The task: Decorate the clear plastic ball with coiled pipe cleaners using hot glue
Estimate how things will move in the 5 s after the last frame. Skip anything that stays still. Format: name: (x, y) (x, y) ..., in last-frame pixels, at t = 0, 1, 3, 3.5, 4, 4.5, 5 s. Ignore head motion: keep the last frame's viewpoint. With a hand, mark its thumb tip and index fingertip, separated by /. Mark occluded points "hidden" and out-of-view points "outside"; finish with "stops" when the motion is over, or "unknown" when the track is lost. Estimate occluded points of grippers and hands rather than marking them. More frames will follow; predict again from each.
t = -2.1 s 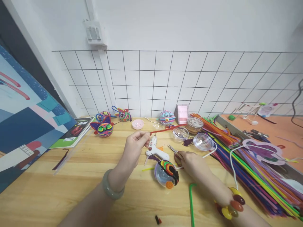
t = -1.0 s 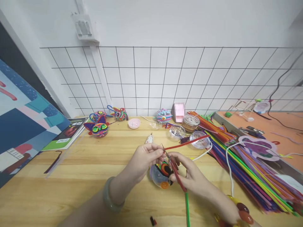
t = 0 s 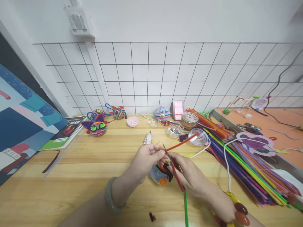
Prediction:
clear plastic ball decorated with pipe cleaners: (160, 173) (160, 173) (160, 173) (166, 174) (156, 155) (147, 137) (145, 135)
white hot glue gun: (148, 139) (148, 139) (148, 139) (146, 146) (153, 138) (192, 145) (178, 158)
red-handled scissors: (174, 169) (181, 153) hidden hidden hidden (185, 149) (185, 149)
red pipe cleaner: (184, 142) (163, 138) stops
small red pipe cleaner coil: hidden (164, 150) hidden (129, 152) (129, 152) hidden hidden
left hand: (169, 151)/(167, 154) (167, 151)/(166, 152) (140, 158)/(143, 151) (163, 185)/(169, 165) unknown
right hand: (169, 166)/(163, 158) (180, 150)/(181, 153) (174, 151)/(171, 143) (155, 148)/(154, 145) (156, 140)/(156, 136) (186, 152)/(174, 154) (177, 172)/(171, 170)

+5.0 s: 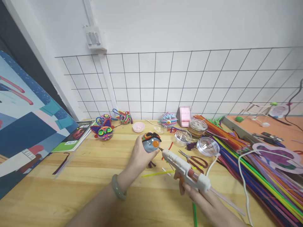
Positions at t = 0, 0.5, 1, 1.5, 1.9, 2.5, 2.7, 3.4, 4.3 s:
clear plastic ball decorated with pipe cleaners: (151, 143) (153, 143) (154, 144) (153, 143) (153, 143) (153, 143) (153, 143) (142, 134) (117, 120)
white hot glue gun: (186, 172) (187, 172) (187, 171) (188, 171) (187, 170) (187, 171) (187, 170) hidden (158, 160)
left hand: (157, 150)/(147, 135) (157, 151)/(149, 135) (158, 151)/(149, 135) (158, 151)/(149, 135) (158, 151)/(150, 135) (158, 151)/(149, 135) (159, 151)/(150, 135) (149, 140)/(138, 128) (126, 124)/(109, 115)

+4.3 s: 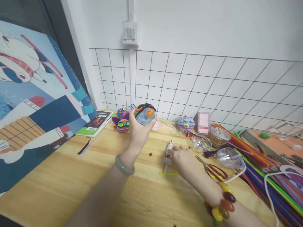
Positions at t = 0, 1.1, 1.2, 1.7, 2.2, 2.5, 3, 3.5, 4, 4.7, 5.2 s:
clear plastic ball decorated with pipe cleaners: (145, 114) (164, 126) (170, 130) (173, 133) (174, 133) (174, 133) (175, 133) (179, 132) (179, 132) (177, 132) (174, 130)
small red pipe cleaner coil: (151, 154) (182, 139) (185, 136) (187, 138) (186, 138) (187, 138) (187, 138) (188, 137) (187, 138) (183, 138) (176, 133)
left hand: (154, 119)/(139, 108) (171, 134)/(158, 117) (177, 138)/(164, 120) (182, 142)/(168, 122) (182, 142)/(168, 122) (183, 143)/(169, 123) (185, 145)/(170, 123) (185, 140)/(175, 124) (186, 140)/(174, 124) (176, 134)/(171, 123) (171, 130)/(167, 121)
right hand: (170, 157)/(170, 157) (182, 140)/(181, 142) (187, 137)/(186, 140) (187, 138)/(187, 140) (188, 137)/(190, 137) (187, 137)/(190, 137) (188, 137)/(190, 137) (188, 138)/(192, 137) (187, 138)/(191, 138) (193, 134)/(191, 136) (202, 129)/(199, 143)

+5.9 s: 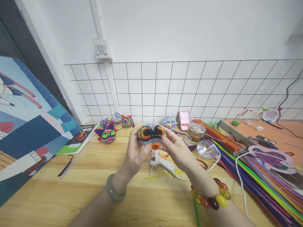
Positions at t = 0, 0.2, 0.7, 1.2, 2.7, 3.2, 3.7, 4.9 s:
small red pipe cleaner coil: (156, 146) (158, 147) hidden hidden hidden (149, 142) (151, 144) hidden
left hand: (151, 144)/(144, 127) (152, 145)/(145, 127) (152, 143)/(147, 129) (156, 148)/(149, 131) (153, 139)/(147, 130) (146, 133)/(144, 130) (146, 135)/(140, 127) (148, 140)/(139, 127)
right hand: (161, 136)/(157, 126) (162, 137)/(157, 126) (161, 141)/(158, 125) (159, 144)/(157, 141) (160, 142)/(157, 143) (174, 130)/(172, 134) (164, 139)/(167, 138) (166, 140)/(166, 140)

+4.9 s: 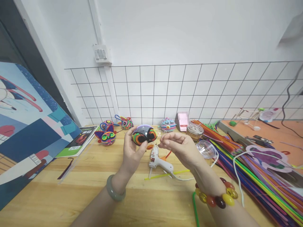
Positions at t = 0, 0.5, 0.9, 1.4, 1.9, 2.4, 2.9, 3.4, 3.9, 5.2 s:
clear plastic ball decorated with pipe cleaners: (144, 136) (144, 136) (144, 135) (152, 142) (153, 141) (133, 130) (132, 129) (134, 131) (138, 133) (154, 143)
yellow pipe cleaner: (166, 175) (166, 175) (166, 175) (166, 175) (166, 175) (166, 175) (166, 175) (166, 176) (167, 179) (149, 143)
left hand: (147, 141)/(138, 128) (147, 141)/(138, 129) (143, 140)/(137, 127) (155, 154)/(145, 130) (154, 152)/(147, 128) (140, 133)/(126, 123) (138, 133)/(124, 124) (141, 134)/(127, 125) (147, 137)/(131, 123) (156, 145)/(152, 130)
right hand: (164, 141)/(164, 140) (163, 142)/(165, 142) (163, 138)/(162, 129) (160, 151)/(154, 128) (162, 148)/(156, 127) (182, 127)/(182, 131) (169, 153)/(168, 149) unknown

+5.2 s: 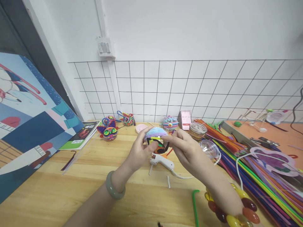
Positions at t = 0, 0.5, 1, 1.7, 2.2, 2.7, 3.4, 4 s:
clear plastic ball decorated with pipe cleaners: (157, 140) (155, 140) (153, 139) (152, 138) (153, 140) (155, 142) (151, 139) (146, 136)
yellow pipe cleaner: (155, 139) (154, 139) (151, 139) (147, 137) (150, 138) (154, 141) (148, 145) (167, 134)
left hand: (158, 142)/(154, 127) (150, 134)/(152, 128) (147, 132)/(150, 127) (144, 130)/(148, 127) (146, 132)/(151, 130) (151, 134)/(154, 130) (144, 131)/(148, 130) (140, 129)/(144, 127)
right hand: (172, 143)/(160, 139) (168, 144)/(159, 140) (165, 147)/(158, 143) (165, 149)/(156, 145) (166, 151)/(159, 151) (163, 149)/(159, 148) (160, 163)/(162, 170) (163, 163)/(158, 148)

